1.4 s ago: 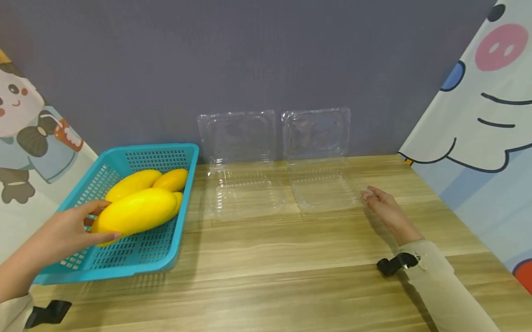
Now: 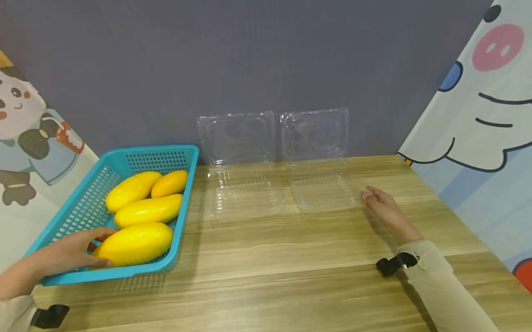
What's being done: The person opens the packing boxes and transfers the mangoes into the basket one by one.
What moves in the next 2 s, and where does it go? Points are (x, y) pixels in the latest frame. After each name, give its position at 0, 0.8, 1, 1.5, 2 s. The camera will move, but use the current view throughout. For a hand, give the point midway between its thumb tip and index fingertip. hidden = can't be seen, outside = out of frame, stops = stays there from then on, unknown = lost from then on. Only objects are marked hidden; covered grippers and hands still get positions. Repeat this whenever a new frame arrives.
left hand: (114, 251) (111, 250) (110, 248) (114, 232) unknown

